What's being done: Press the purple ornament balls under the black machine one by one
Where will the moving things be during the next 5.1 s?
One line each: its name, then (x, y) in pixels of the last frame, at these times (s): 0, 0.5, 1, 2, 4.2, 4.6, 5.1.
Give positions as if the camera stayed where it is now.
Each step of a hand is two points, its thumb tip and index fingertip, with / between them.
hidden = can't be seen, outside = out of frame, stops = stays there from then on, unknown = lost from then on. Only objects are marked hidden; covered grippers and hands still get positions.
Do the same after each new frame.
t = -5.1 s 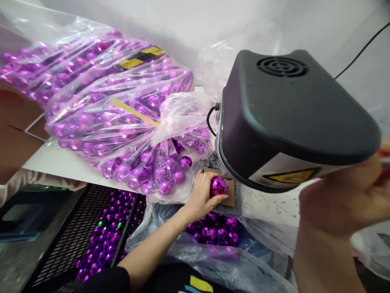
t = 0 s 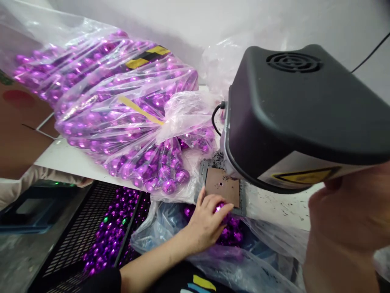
purple ornament ball: hidden hidden hidden hidden (208, 183) (211, 178) (224, 184)
large clear bag of purple balls with yellow tape: (122, 110) (119, 118) (122, 112) (109, 101) (119, 100) stops
left hand: (226, 223)/(231, 202) (139, 180)/(117, 175) (149, 161)/(131, 153) (141, 157)/(130, 148) (204, 172)/(211, 181) (213, 177)/(212, 171) (229, 189)/(225, 174)

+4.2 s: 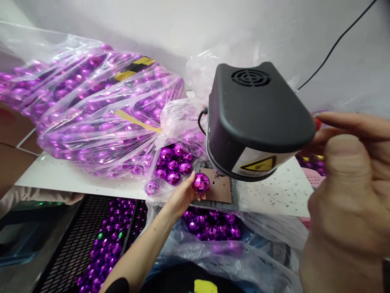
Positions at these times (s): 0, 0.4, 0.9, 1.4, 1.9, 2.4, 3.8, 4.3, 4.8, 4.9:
purple ornament ball: (202, 183) (204, 178) (217, 182) (218, 181) (218, 181) (217, 181) (218, 182) (214, 213) hidden hidden
purple ornament ball: (185, 168) (185, 168) (185, 168) (185, 168) (185, 168) (185, 168) (185, 168) (185, 168) (192, 169) (203, 178)
machine lever with red knob: hidden (315, 124) (317, 122) (313, 121) (324, 123) (305, 201) hidden hidden hidden hidden
left hand: (197, 172)/(204, 181) (206, 176)/(205, 172) (222, 187)/(217, 173) (224, 187)/(221, 173) (224, 187)/(220, 174) (224, 188)/(219, 174) (224, 188)/(219, 174) (222, 226)/(219, 195) (196, 175)/(193, 159) (207, 185)/(204, 168)

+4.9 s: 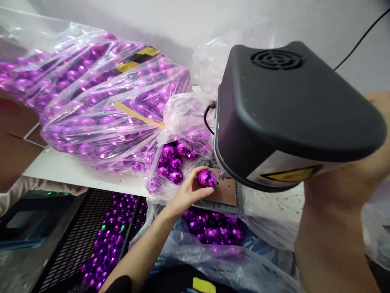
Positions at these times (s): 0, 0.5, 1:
purple ornament ball: (206, 178) (214, 179) (219, 184)
left hand: (210, 187)/(207, 168) (216, 182)/(216, 172) (224, 187)/(220, 177)
right hand: (342, 103)/(317, 119) (331, 101)/(317, 119) (335, 99)/(317, 118)

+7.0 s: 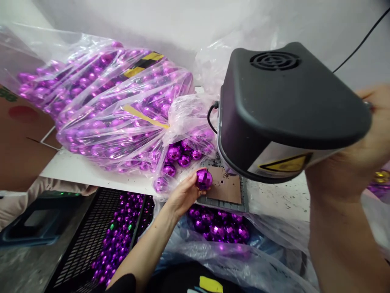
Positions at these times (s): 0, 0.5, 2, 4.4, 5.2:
purple ornament ball: (204, 179) (218, 174) (226, 179) hidden hidden
machine lever with red knob: (368, 109) (354, 116) (322, 222) hidden (268, 108)
left hand: (199, 174)/(205, 170) (219, 179)/(215, 168) (234, 187)/(231, 175) (194, 178)/(196, 171) (189, 175)/(185, 167)
right hand: (332, 92)/(313, 106) (324, 96)/(316, 110) (283, 202)/(284, 202) (346, 100)/(330, 88) (294, 158)/(302, 155)

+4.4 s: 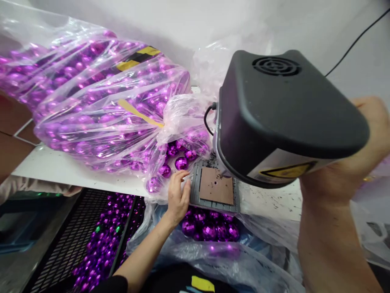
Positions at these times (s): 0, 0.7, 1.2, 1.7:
left hand: (189, 179)/(190, 171) (183, 176)/(179, 167) stops
right hand: (341, 108)/(323, 95) (283, 160)/(290, 157) (292, 178)/(298, 174) (291, 180)/(297, 176)

